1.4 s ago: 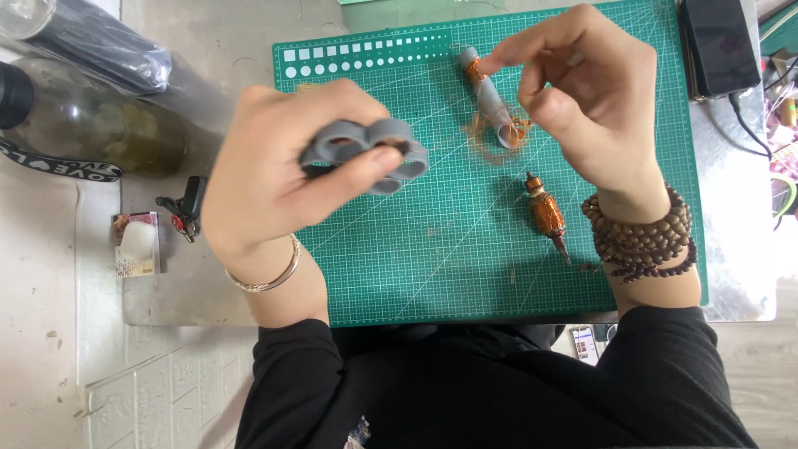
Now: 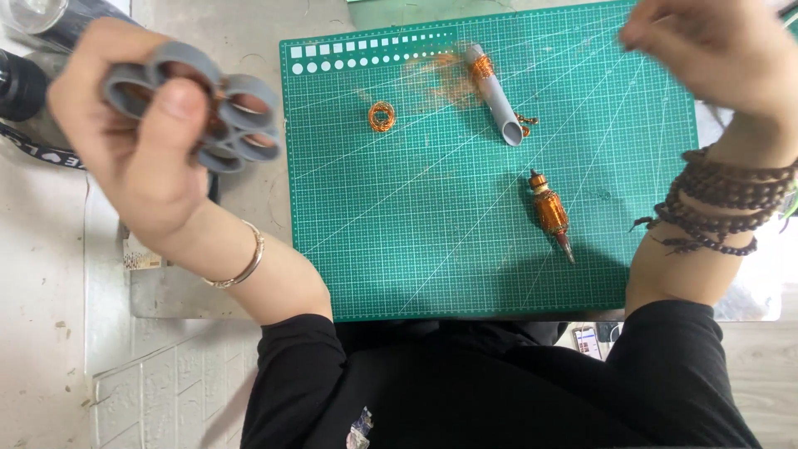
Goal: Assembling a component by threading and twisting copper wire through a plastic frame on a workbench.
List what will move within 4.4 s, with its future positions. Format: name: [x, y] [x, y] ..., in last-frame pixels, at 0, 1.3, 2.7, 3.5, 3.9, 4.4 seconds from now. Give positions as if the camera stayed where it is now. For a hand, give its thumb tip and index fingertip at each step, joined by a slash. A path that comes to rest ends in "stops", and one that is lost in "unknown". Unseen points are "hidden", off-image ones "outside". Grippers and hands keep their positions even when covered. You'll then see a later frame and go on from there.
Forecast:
gray plastic multi-ring frame: [197, 110] [385, 125] [407, 154] [375, 155] [396, 115] [445, 63]
loose bundle of copper wire: [446, 77] [527, 210] [497, 196] [464, 88] [416, 215] hidden
left hand: [185, 85]/[188, 72] [410, 107]/[391, 118] [441, 156]/[411, 149] [412, 153]/[380, 147] [433, 110]/[406, 102] [435, 61]/[428, 29]
right hand: [612, 42]/[612, 43] [505, 122]/[485, 129] [472, 123]/[478, 131] [493, 63]/[501, 74] [471, 116]/[455, 101] [450, 115]/[439, 105]

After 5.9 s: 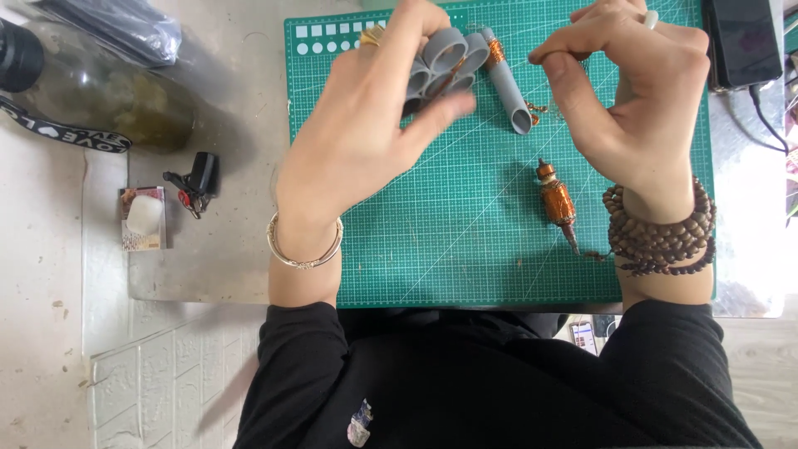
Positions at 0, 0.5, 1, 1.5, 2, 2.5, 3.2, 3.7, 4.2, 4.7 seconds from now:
gray plastic multi-ring frame: [439, 69] [436, 43] [437, 62] [447, 84] [434, 77] [404, 123] [406, 107] [462, 125] [492, 98] [463, 49]
loose bundle of copper wire: hidden hidden hidden hidden hidden hidden [490, 172] [480, 158] [470, 144] [460, 130]
left hand: [467, 94]/[442, 52] [467, 79]/[449, 97] [466, 100]/[443, 113] [469, 117]/[430, 134] [459, 114]/[430, 135] [432, 144]/[414, 157] [440, 127]/[418, 138] [486, 147]/[496, 88] [488, 101]/[477, 74] [459, 37]/[437, 28]
right hand: [554, 46]/[540, 61] [553, 51]/[541, 51] [480, 102]/[488, 101] [483, 105]/[488, 110] [501, 91]/[500, 89] [567, 44]/[569, 46] [474, 137]/[472, 123] [549, 81]/[540, 80] [525, 54]/[518, 56] [478, 99]/[471, 103]

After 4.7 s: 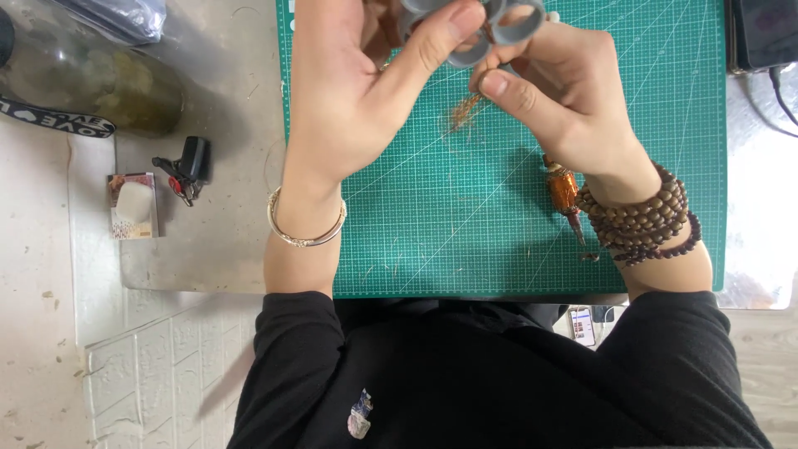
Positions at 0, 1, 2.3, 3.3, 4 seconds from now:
gray plastic multi-ring frame: [471, 17] [456, 6] [474, 36] [456, 27] [463, 28]
loose bundle of copper wire: [465, 112] [512, 82] [534, 47] [530, 47] [526, 72]
left hand: [467, 3]/outside [456, 30]/[502, 26] [500, 83]/[483, 89] [484, 72]/[466, 74] [492, 69]/[471, 83]
right hand: [486, 78]/[477, 82] [526, 48]/[517, 43] [556, 51]/[545, 44] [561, 38]/[559, 5] [546, 65]/[531, 70]

